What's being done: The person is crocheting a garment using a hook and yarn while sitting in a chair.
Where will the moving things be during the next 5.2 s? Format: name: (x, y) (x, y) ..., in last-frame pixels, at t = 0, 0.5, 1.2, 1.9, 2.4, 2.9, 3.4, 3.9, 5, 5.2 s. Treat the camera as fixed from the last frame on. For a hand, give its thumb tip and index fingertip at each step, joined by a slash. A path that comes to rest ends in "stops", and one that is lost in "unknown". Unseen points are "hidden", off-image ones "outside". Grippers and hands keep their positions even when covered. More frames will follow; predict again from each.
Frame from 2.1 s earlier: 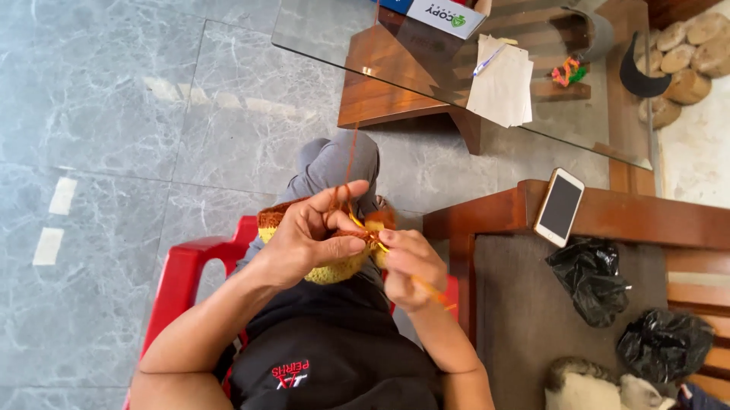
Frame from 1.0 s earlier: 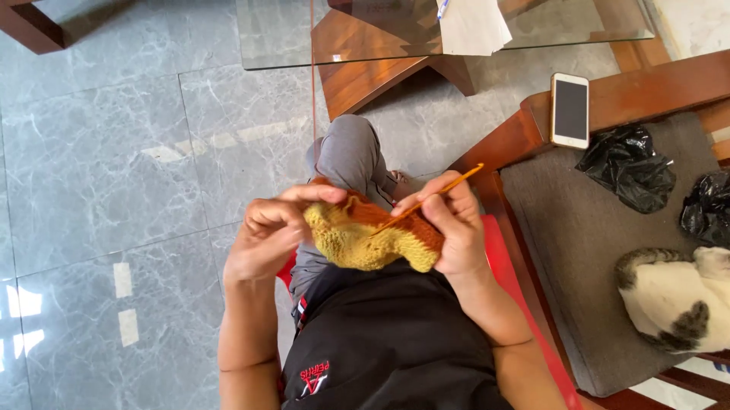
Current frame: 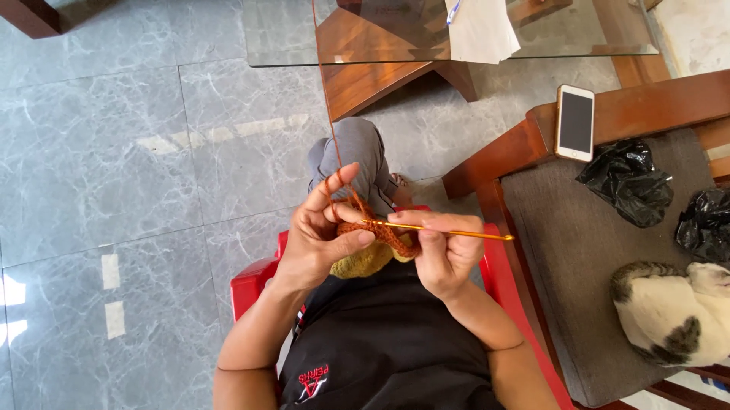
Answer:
orange metal crochet hook: (438, 230) (412, 240) (442, 244) (429, 213) (433, 202) (434, 211) (420, 217) (414, 233) (427, 246) (444, 243)
rust-colored yarn strand: (336, 146) (343, 141) (334, 155) (323, 146) (299, 137) (346, 148) (351, 144) (342, 141) stops
left hand: (371, 241)/(350, 170) (385, 244)/(352, 174) (358, 248)/(360, 188) (373, 249)/(364, 195) (344, 207)/(279, 133) (372, 268)/(327, 153) (383, 238)/(340, 156) (376, 237)/(334, 157) (364, 230)/(343, 165) (361, 231)/(342, 172)
right hand: (427, 227)/(424, 225) (403, 231)/(405, 230) (431, 245)/(428, 242) (425, 217)/(426, 213) (431, 200)/(431, 202) (428, 208)/(429, 207) (414, 215)/(400, 212) (399, 234)/(393, 237) (411, 248)/(407, 252) (433, 237)/(429, 244)

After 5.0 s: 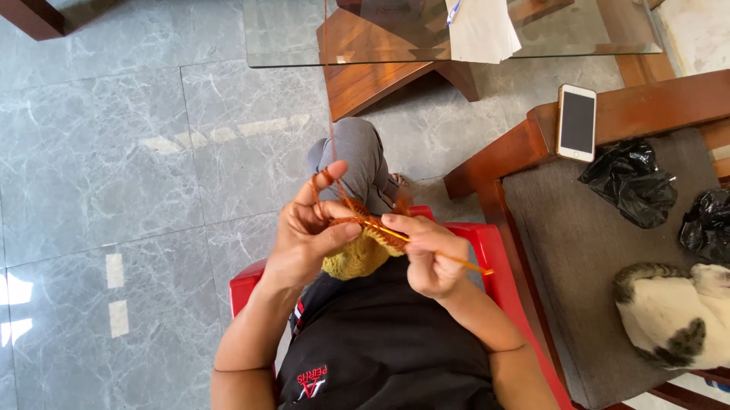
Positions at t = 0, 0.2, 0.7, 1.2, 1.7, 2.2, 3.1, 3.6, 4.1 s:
orange metal crochet hook: (424, 246) (441, 244) (386, 244) (443, 235) (443, 210) (404, 249) (437, 233) (409, 221) (433, 224)
rust-colored yarn strand: (333, 142) (336, 142) (341, 146) (340, 154) (280, 156) (348, 144) (337, 146) (345, 145) (330, 145)
left hand: (361, 230)/(341, 165) (358, 230)/(339, 171) (373, 237)/(343, 174) (362, 238)/(352, 193) (342, 212)/(324, 231) (377, 233)/(313, 158) (363, 253)/(355, 184) (372, 243)/(356, 173) (361, 236)/(349, 176)
right hand: (407, 248)/(404, 253) (430, 238)/(426, 244) (379, 235)/(382, 242) (437, 233)/(433, 230) (440, 210)/(438, 213) (386, 238)/(394, 236) (433, 235)/(431, 231) (403, 220)/(386, 214) (427, 222)/(423, 219)

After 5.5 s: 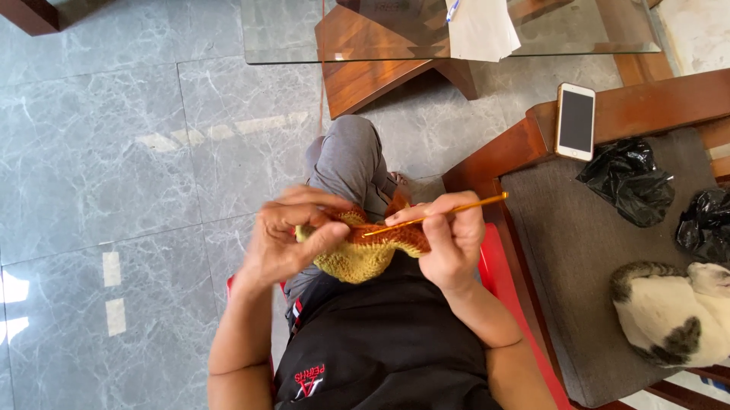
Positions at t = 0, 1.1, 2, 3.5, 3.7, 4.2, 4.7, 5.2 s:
orange metal crochet hook: (435, 215) (441, 248) (435, 251) (427, 213) (435, 211) (404, 265) (376, 231) (407, 230)
rust-colored yarn strand: (318, 148) (329, 144) (337, 145) (331, 141) (339, 146) (332, 139) (345, 140) (332, 147)
left hand: (347, 232)/(339, 237) (356, 246)/(336, 169) (349, 243)/(348, 176) (372, 238)/(350, 168) (371, 236)/(356, 173) (357, 222)/(336, 177) (357, 225)/(343, 174) (367, 236)/(355, 188)
right hand: (433, 217)/(431, 215) (432, 247)/(425, 250) (430, 255)/(429, 252) (422, 211)/(420, 210) (443, 210)/(435, 209) (401, 245)/(405, 238) (383, 260)/(379, 256) (417, 228)/(412, 227)

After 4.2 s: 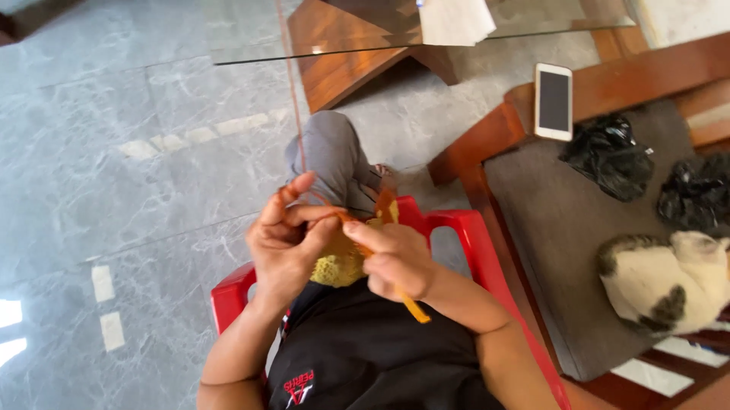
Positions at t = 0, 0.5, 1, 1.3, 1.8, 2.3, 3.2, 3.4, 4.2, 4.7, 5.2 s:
orange metal crochet hook: (382, 264) (354, 231) (383, 229) (409, 202) (390, 244) (346, 229) (360, 230) (374, 239) (380, 237) (370, 184) (323, 188)
yellow and rust crocheted piece: (342, 253) (340, 253) (342, 255) (339, 247) (343, 256) (339, 257) (342, 258) (342, 257) (341, 255) (326, 242) (277, 228)
rust-colored yarn strand: (301, 139) (315, 139) (301, 148) (271, 148) (298, 144) (307, 144) (299, 136) (307, 138) (301, 144) (246, 137) (219, 141)
left hand: (334, 222)/(309, 178) (335, 226)/(317, 174) (345, 237)/(329, 188) (317, 224)/(303, 237) (347, 234)/(282, 157) (343, 240)/(279, 166) (355, 241)/(310, 165) (351, 243)/(314, 166) (348, 248)/(329, 183) (285, 193)/(273, 224) (118, 272)/(151, 257)
right hand: (379, 244)/(381, 237) (362, 260)/(358, 256) (392, 226)/(389, 225) (414, 199)/(414, 197) (389, 229)/(389, 235) (352, 246)/(350, 248) (356, 243)/(360, 245) (371, 245)/(373, 244) (392, 234)/(394, 235) (381, 176)/(384, 170) (317, 199)/(318, 208)

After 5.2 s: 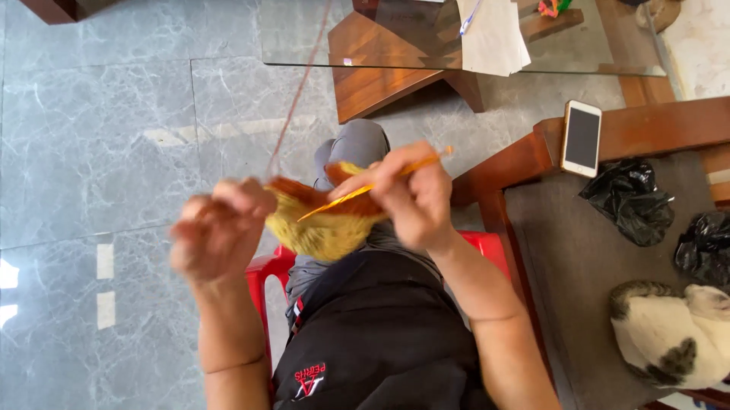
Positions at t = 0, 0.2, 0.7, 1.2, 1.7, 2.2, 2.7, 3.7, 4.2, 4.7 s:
orange metal crochet hook: (374, 186) (396, 175) (416, 216) (422, 207) (397, 202) (415, 211) (424, 198) (384, 223) (441, 228) (424, 209)
yellow and rust crocheted piece: (326, 216) (345, 228) (362, 229) (356, 229) (358, 228) (357, 232) (359, 230) (353, 238) stops
rust-colored yarn strand: (284, 131) (322, 119) (348, 132) (328, 133) (339, 125) (344, 128) (347, 136) (350, 136) (342, 141) (309, 135)
left hand: (176, 237)/(210, 227) (339, 218)/(307, 130) (384, 221)/(340, 142) (341, 175)/(348, 168) (372, 216)/(349, 143) (369, 208)/(347, 148) (369, 209)/(361, 161) (373, 214)/(355, 163) (365, 221)/(360, 187) (346, 203)/(346, 195)
right hand: (368, 195)/(365, 204) (400, 170)/(405, 168) (412, 217)/(414, 220) (429, 204)/(424, 206) (388, 200)/(398, 214) (413, 206)/(406, 207) (432, 199)/(422, 200) (382, 236)/(377, 231) (443, 230)/(433, 226) (431, 207)/(426, 206)

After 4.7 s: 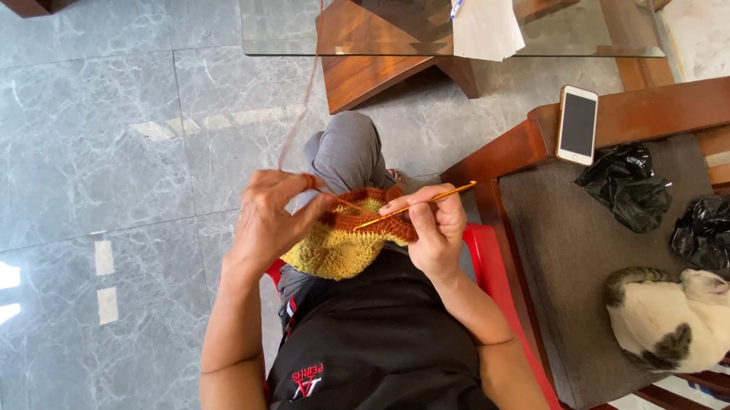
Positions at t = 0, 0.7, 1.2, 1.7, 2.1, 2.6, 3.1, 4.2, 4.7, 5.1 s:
orange metal crochet hook: (415, 206) (393, 229) (421, 234) (409, 208) (411, 208) (402, 214) (372, 225) (415, 208) (419, 221) (411, 216)
rust-colored yarn strand: (293, 131) (329, 130) (324, 131) (341, 135) (278, 113) (330, 128) (339, 132) (280, 135) (338, 137) (335, 128)
left hand: (335, 201)/(335, 192) (376, 222)/(349, 160) (358, 220)/(337, 157) (370, 227)/(360, 175) (317, 181)/(301, 143) (352, 263)/(340, 154) (371, 232)/(333, 154) (327, 198)/(317, 201) (368, 256)/(318, 139) (380, 239)/(335, 147)
right hand: (423, 204)/(417, 203) (393, 229)/(399, 223) (419, 237)/(419, 235) (412, 204)/(411, 203) (420, 204)/(420, 204) (416, 210)/(418, 205) (376, 240)/(371, 242) (426, 203)/(424, 206) (424, 214)/(423, 216) (412, 210)/(388, 213)

